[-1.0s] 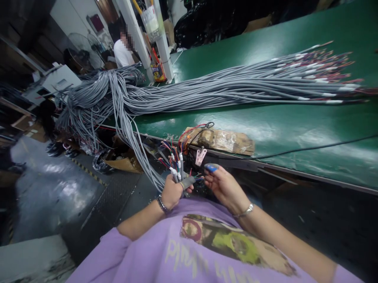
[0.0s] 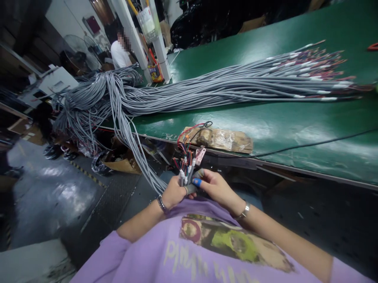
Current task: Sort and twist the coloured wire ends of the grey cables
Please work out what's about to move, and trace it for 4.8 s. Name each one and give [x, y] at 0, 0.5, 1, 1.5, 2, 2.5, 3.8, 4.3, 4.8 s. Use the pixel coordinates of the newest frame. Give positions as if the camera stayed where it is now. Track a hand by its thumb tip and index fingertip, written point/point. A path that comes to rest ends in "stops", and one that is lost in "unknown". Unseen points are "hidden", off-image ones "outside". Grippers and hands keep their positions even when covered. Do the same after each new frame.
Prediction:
bunch of grey cables with coloured wire ends: [184, 174] [176, 172] [174, 172] [172, 172] [172, 172] [179, 175] [183, 163] [180, 168] [179, 164]
left hand: [204, 186]/[196, 188] [196, 177]/[192, 183] [194, 175]/[190, 181] [191, 173]/[187, 179] [192, 174]/[188, 181] [198, 181]/[191, 187] [202, 173]/[196, 175] [201, 177]/[195, 182] [199, 169]/[194, 175]
right hand: [190, 181]/[196, 181] [192, 173]/[194, 177] [193, 175]/[197, 179] [191, 178]/[196, 181] [193, 177]/[198, 180] [193, 179]/[197, 179] [203, 149]/[191, 154] [202, 150]/[195, 157] [202, 148]/[188, 158]

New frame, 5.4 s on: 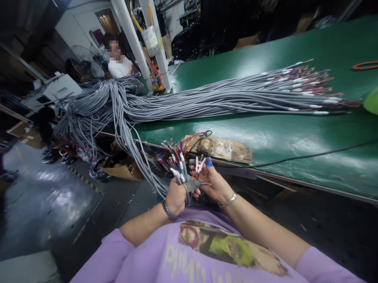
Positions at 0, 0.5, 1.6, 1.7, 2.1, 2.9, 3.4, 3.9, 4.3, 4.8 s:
bunch of grey cables with coloured wire ends: [180, 174] [177, 176] [180, 182] [181, 182] [184, 182] [178, 181] [180, 173] [185, 172] [182, 176] [181, 173]
left hand: [201, 179]/[194, 185] [198, 179]/[194, 186] [201, 186]/[195, 191] [202, 188]/[196, 193] [204, 190]/[197, 194] [199, 185]/[192, 191] [200, 181]/[194, 186] [205, 179]/[199, 182] [202, 182]/[197, 186] [203, 176]/[197, 183]
right hand: [204, 155]/[192, 166] [203, 156]/[192, 163] [201, 179]/[198, 184] [197, 182]/[201, 185] [197, 180]/[198, 186] [194, 180]/[198, 185] [205, 161]/[201, 170] [203, 155]/[189, 164] [204, 156]/[196, 165] [205, 158]/[197, 167]

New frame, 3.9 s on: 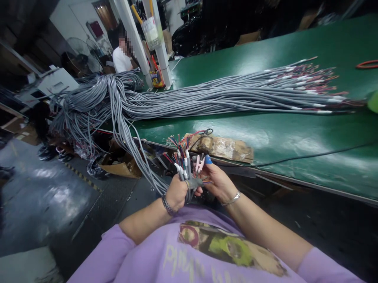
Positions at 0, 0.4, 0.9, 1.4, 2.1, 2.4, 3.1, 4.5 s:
bunch of grey cables with coloured wire ends: [184, 171] [181, 175] [181, 171] [181, 173] [177, 178] [181, 178] [175, 177] [181, 172]
left hand: [205, 178]/[198, 181] [203, 181]/[196, 185] [203, 175]/[196, 181] [204, 177]/[197, 183] [198, 182]/[193, 189] [202, 187]/[195, 192] [198, 180]/[192, 187] [204, 176]/[197, 184]
right hand: [203, 153]/[189, 162] [204, 155]/[196, 163] [205, 156]/[197, 165] [202, 152]/[193, 161] [205, 181]/[198, 182] [195, 181]/[198, 185] [207, 166]/[201, 173] [204, 155]/[189, 162]

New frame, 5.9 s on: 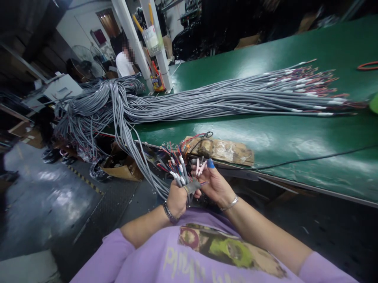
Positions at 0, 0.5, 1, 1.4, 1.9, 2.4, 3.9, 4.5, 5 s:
bunch of grey cables with coloured wire ends: [180, 176] [182, 182] [179, 179] [183, 182] [172, 181] [171, 181] [182, 171] stops
left hand: [203, 180]/[197, 185] [203, 189]/[197, 193] [201, 184]/[196, 192] [204, 192]/[198, 197] [192, 183]/[189, 192] [189, 181]/[188, 189] [203, 181]/[197, 184] [200, 180]/[196, 185] [203, 179]/[199, 184]
right hand: [206, 159]/[195, 166] [198, 183]/[200, 187] [203, 182]/[202, 183] [192, 187]/[197, 190] [189, 182]/[195, 186] [192, 184]/[196, 187] [205, 160]/[194, 164] [206, 160]/[196, 166] [203, 160]/[191, 162]

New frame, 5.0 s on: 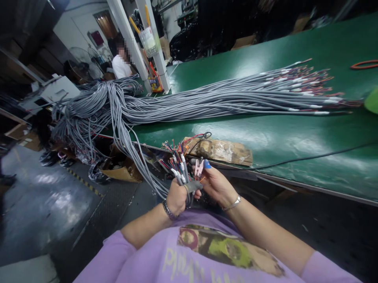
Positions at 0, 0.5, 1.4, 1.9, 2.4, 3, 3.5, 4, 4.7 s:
bunch of grey cables with coloured wire ends: [181, 175] [180, 176] [178, 178] [175, 180] [176, 178] [175, 181] [176, 183] [175, 186] [178, 178]
left hand: [203, 180]/[198, 185] [200, 181]/[196, 188] [200, 180]/[196, 188] [195, 181]/[194, 191] [198, 179]/[196, 188] [196, 182]/[194, 190] [197, 187]/[195, 188] [196, 193]/[196, 190] [200, 186]/[197, 182]
right hand: [202, 161]/[191, 162] [205, 158]/[195, 165] [203, 161]/[192, 164] [202, 161]/[196, 165] [203, 160]/[193, 166] [206, 174]/[196, 177] [197, 181]/[198, 186] [199, 171]/[199, 178] [203, 158]/[193, 165]

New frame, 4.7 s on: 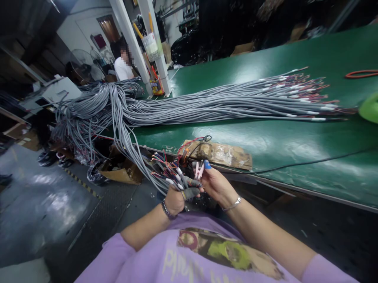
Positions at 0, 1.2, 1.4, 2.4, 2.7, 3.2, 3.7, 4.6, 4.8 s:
bunch of grey cables with coloured wire ends: [178, 181] [172, 182] [174, 180] [173, 182] [174, 183] [175, 184] [188, 200] [149, 196] [161, 194]
left hand: [200, 189]/[197, 185] [194, 190]/[192, 185] [196, 190]/[194, 185] [192, 189]/[188, 188] [193, 192]/[188, 190] [195, 192]/[192, 187] [206, 221]/[203, 209] [161, 198]/[169, 198] [172, 202]/[178, 200]
right hand: [203, 161]/[193, 168] [205, 164]/[197, 174] [205, 165]/[193, 172] [206, 174]/[201, 180] [210, 178]/[205, 182] [215, 187]/[209, 185] [193, 201]/[194, 200] [199, 209]/[196, 206] [183, 202]/[185, 204]

